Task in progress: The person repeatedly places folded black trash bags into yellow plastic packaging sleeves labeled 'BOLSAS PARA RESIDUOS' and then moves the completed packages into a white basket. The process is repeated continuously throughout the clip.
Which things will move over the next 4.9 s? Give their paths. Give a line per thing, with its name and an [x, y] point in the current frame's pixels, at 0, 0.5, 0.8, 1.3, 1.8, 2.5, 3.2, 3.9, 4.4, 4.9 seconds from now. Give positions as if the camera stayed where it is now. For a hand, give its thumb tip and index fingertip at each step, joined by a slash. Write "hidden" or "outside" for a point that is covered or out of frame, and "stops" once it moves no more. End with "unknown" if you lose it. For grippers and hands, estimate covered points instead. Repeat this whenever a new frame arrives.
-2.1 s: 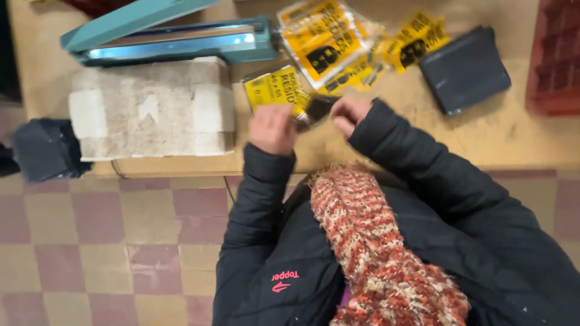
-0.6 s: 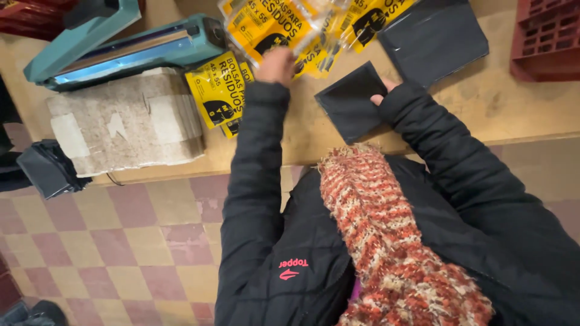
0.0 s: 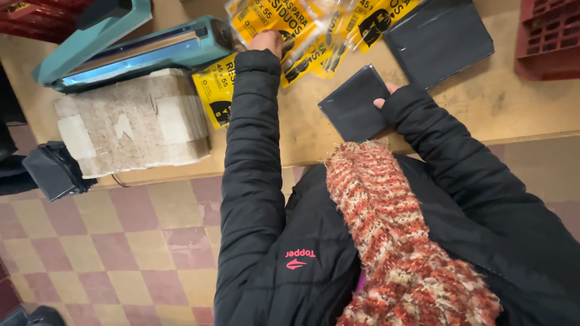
yellow printed plastic sleeve: [274, 18] [298, 53] [297, 57] [304, 61] [297, 74] [299, 72] [299, 71] [307, 75] [316, 101] [306, 113]
folded black trash bag: [357, 104] [368, 97] [360, 98] [335, 111] [335, 113] [331, 123] [323, 115] [323, 122] [325, 127] hidden
left hand: [282, 39]/[279, 40] [317, 81]/[314, 78] [320, 79]/[317, 76] [331, 87]/[328, 81] [330, 84]/[330, 78] [337, 89]/[335, 85] [292, 113]/[285, 113] [297, 115]/[294, 115] [303, 133]/[302, 132] [324, 142]/[301, 105]
right hand: [375, 102]/[384, 84] [392, 94]/[384, 77] [386, 96]/[380, 83] [350, 108]/[356, 95] [345, 119]/[347, 109] [341, 115]/[339, 95] [343, 76]/[342, 74] [352, 89]/[356, 89] [363, 103]/[367, 104] [335, 111]/[338, 112]

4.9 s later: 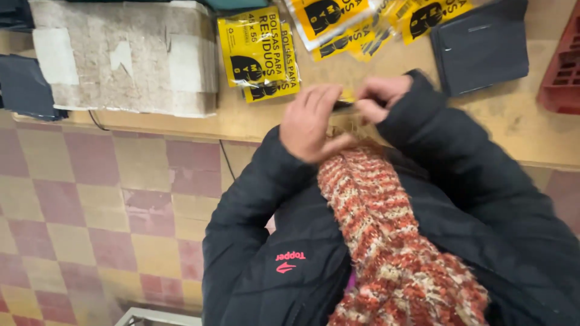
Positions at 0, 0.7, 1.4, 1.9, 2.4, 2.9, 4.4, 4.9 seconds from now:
yellow printed plastic sleeve: [343, 98] [252, 44] [244, 53] stops
yellow printed plastic sleeve: [328, 13] [328, 13] [310, 9] [303, 8] [326, 25] [332, 48] [331, 70] [353, 77]
folded black trash bag: [480, 47] [486, 42] [376, 96] [364, 97] [389, 94] [390, 91] [350, 111] [365, 121]
left hand: [352, 133]/[339, 88] [274, 79]/[267, 70] [320, 27]/[317, 22] [319, 22]/[317, 21] [337, 55]/[336, 51] [340, 72]/[339, 69] [309, 111]/[308, 108] [327, 117]/[324, 118]
right hand: [359, 104]/[361, 107] [455, 66]/[456, 56] [380, 114]/[376, 101] [378, 104]/[391, 87] [411, 104]/[416, 86] [406, 99]/[408, 86] [367, 76]/[368, 74] [390, 96]/[389, 100]

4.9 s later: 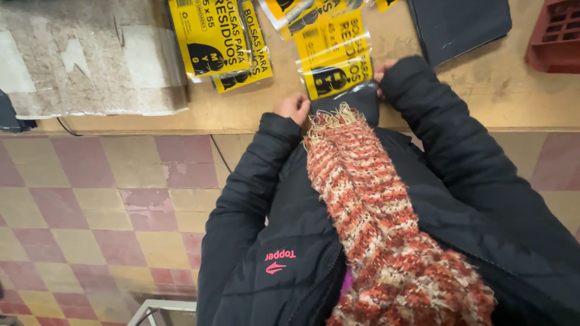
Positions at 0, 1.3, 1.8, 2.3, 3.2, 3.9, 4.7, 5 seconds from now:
yellow printed plastic sleeve: [333, 56] [220, 13] [218, 40] stops
yellow printed plastic sleeve: hidden outside outside outside [352, 29] [358, 26] [338, 32] [330, 39]
folded black trash bag: [460, 22] [477, 11] [453, 19] [364, 91] [389, 88] [361, 86] [354, 84] [351, 94]
left hand: [309, 101]/[306, 101] [234, 56]/[233, 40] [314, 59]/[311, 52] [366, 10]/[374, 2] [329, 59]/[332, 56] [351, 72]/[348, 49] [356, 51]/[359, 44] [362, 62]/[365, 54]
right hand: [374, 74]/[373, 78] [413, 50]/[433, 29] [426, 46]/[438, 28] [365, 108]/[364, 94] [412, 92]/[409, 71] [377, 93]/[384, 77] [364, 79]/[366, 56] [360, 84]/[357, 65]

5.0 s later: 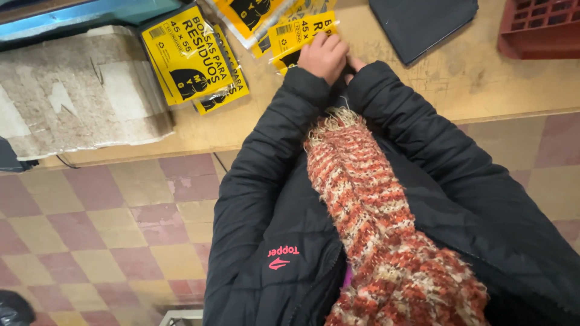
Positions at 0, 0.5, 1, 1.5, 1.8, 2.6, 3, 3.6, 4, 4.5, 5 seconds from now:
yellow printed plastic sleeve: [302, 40] [308, 39] [316, 38] [322, 39] [328, 33] [334, 39] [345, 53] [341, 57] [325, 68] [321, 85] [269, 61]
folded black trash bag: [339, 89] [340, 86] [342, 83] [337, 87] [340, 87] [343, 93] [344, 98] [342, 101] [352, 108] [335, 111] hidden
left hand: [344, 56]/[346, 48] [344, 61]/[349, 51] [326, 87]/[324, 76] [297, 75]/[297, 75] [303, 70]/[298, 66] [309, 80]/[306, 62] [311, 75]/[310, 76] [311, 80]/[309, 77] [305, 116]/[306, 114] [294, 113]/[296, 110] [255, 118]/[251, 116]
right hand: [347, 78]/[342, 59] [341, 78]/[336, 65] [359, 78]/[358, 57] [366, 46]/[362, 45] [368, 49]/[367, 50] [374, 61]/[372, 61] [373, 79]/[374, 80] [372, 80]/[373, 79] [368, 97]/[369, 93] [355, 100]/[351, 105] [354, 76]/[351, 76]

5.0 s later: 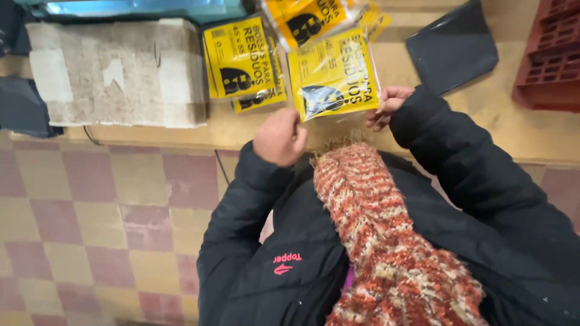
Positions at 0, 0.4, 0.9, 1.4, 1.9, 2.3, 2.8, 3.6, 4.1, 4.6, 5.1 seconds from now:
yellow printed plastic sleeve: [333, 74] [335, 90] [328, 95] [291, 51] [287, 51] [293, 69] [300, 72] outside hidden hidden hidden
folded black trash bag: [452, 50] [452, 50] [452, 50] [452, 50] [452, 50] [452, 50] [452, 50] hidden hidden [498, 10] [413, 51]
left hand: [298, 125]/[295, 123] [348, 98]/[345, 72] [308, 90]/[329, 97] [268, 54]/[244, 41] [273, 67]/[248, 52] [272, 76]/[254, 64] [279, 73]/[278, 76] [295, 78]/[291, 58] [272, 101]/[267, 87] [344, 82]/[342, 73] [358, 61]/[359, 61]
right hand: [382, 106]/[380, 105] [369, 98]/[377, 99] [344, 108]/[345, 107] [310, 59]/[319, 43] [304, 54]/[316, 24] [317, 69]/[323, 44] [312, 72]/[313, 59] outside outside [443, 57]/[467, 26] [391, 94]/[383, 77]

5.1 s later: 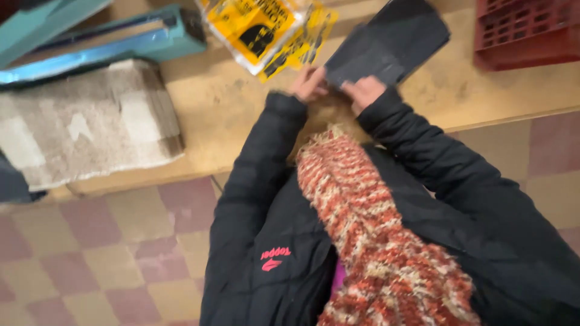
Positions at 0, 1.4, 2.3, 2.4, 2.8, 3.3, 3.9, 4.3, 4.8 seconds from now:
yellow printed plastic sleeve: [252, 24] [251, 51] [258, 83] [258, 84] [259, 83] [256, 94] [263, 89] [261, 88] [257, 93]
folded black trash bag: [364, 62] [332, 103] [342, 102] [337, 103] [319, 109] [301, 119] stops
left hand: [321, 72]/[322, 71] [265, 61]/[261, 58] [294, 104]/[284, 100] [291, 102]/[282, 97] [286, 94]/[281, 92] [292, 94]/[289, 92] [290, 105]/[289, 102] [297, 101]/[295, 98] [297, 101]/[296, 98]
right hand: [356, 100]/[345, 85] [352, 98]/[350, 85] [365, 96]/[356, 83] [360, 97]/[352, 85] [339, 103]/[339, 88] [310, 123]/[314, 115] [313, 126]/[314, 116] stops

